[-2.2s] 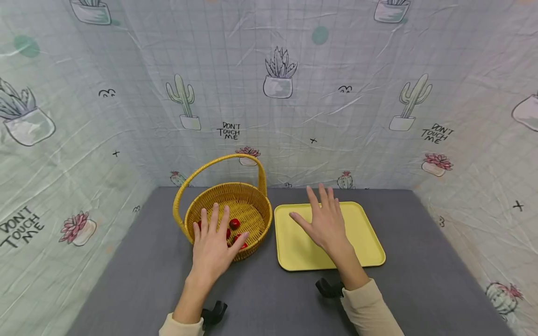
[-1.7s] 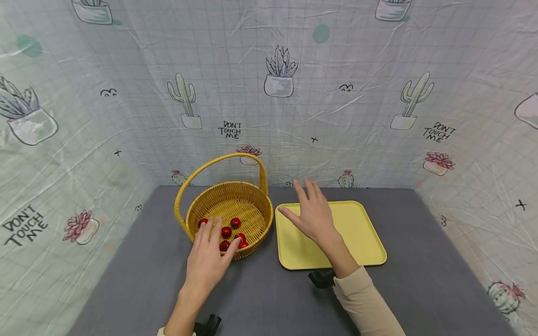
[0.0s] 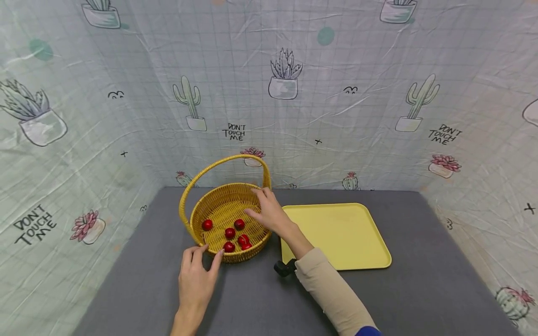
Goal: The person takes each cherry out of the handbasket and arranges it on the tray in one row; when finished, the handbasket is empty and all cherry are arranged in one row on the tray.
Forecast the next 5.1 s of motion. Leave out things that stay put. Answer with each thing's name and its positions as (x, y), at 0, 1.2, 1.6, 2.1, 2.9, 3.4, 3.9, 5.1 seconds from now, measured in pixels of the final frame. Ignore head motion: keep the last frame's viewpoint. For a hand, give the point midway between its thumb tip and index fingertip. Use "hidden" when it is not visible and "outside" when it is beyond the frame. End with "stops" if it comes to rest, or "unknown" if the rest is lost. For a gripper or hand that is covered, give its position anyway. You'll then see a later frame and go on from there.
red cherry: (240, 225) (238, 224) (238, 220) (238, 215) (256, 207) (287, 201) (296, 207) (294, 216)
right hand: (246, 200) (231, 221) (232, 225) (228, 222) (252, 209) (283, 202) (293, 208) (292, 212)

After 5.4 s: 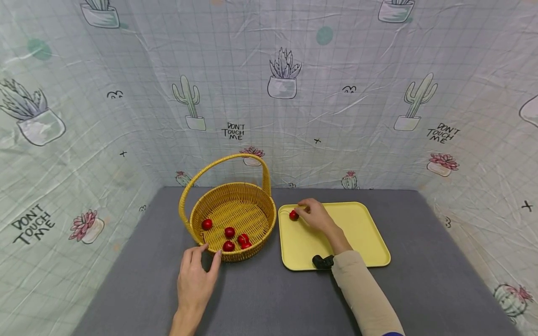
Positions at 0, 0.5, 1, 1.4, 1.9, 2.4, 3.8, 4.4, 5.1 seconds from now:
red cherry: (230, 232) (230, 232) (230, 232) (230, 232) (230, 232) (230, 232) (229, 231) (229, 226) (244, 210)
right hand: (295, 208) (298, 207) (302, 204) (296, 196) (267, 195) (240, 208) (225, 232) (224, 227) (239, 213)

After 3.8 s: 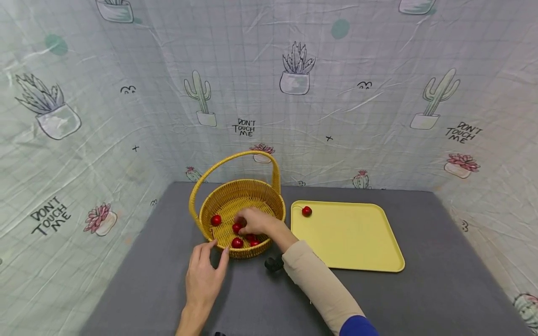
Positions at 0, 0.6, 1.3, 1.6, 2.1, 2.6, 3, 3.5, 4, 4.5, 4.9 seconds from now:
red cherry: (238, 228) (238, 223) (254, 208) (269, 201) (300, 198) (319, 202) (321, 207) (321, 211) stops
right hand: (234, 229) (233, 224) (248, 210) (264, 204) (295, 199) (314, 203) (318, 208) (317, 211) (318, 209) (316, 201) (305, 196)

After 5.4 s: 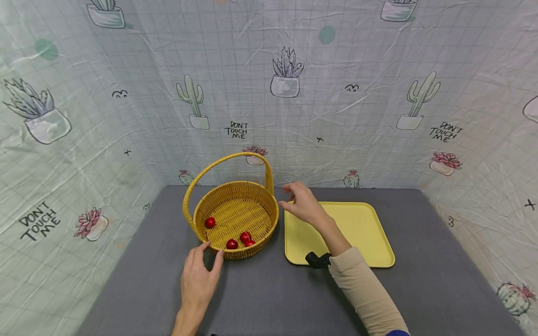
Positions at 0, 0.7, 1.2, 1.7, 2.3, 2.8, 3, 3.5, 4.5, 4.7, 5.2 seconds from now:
red cherry: (232, 244) (232, 244) (232, 244) (232, 244) (230, 244) (226, 239) (224, 232) (234, 225) (277, 204) (287, 204) (317, 198)
right hand: (278, 197) (251, 208) (236, 222) (226, 238) (225, 246) (221, 242) (219, 236) (229, 228) (273, 207) (282, 206) (310, 198)

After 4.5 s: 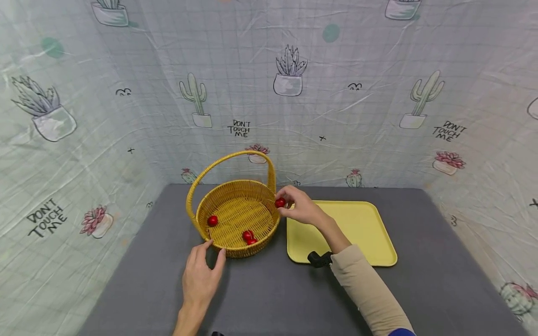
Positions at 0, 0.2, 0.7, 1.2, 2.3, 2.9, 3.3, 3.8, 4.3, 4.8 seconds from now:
red cherry: (280, 203) (289, 202) (319, 196) (332, 202) (329, 210) stops
right hand: (275, 206) (285, 204) (313, 197) (328, 203) (327, 209) (329, 201) (320, 195) (306, 192) (285, 194) (266, 199)

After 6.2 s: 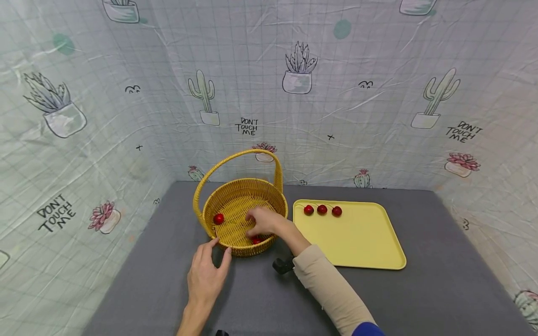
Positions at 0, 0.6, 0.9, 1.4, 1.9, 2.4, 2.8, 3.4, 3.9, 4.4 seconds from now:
red cherry: hidden (252, 230) (250, 225) (248, 219) (247, 219) (252, 215) (266, 209) (296, 205) (323, 206) (342, 207)
right hand: (244, 228) (245, 233) (242, 229) (241, 223) (240, 221) (244, 219) (261, 213) (291, 209) (318, 207) (338, 208)

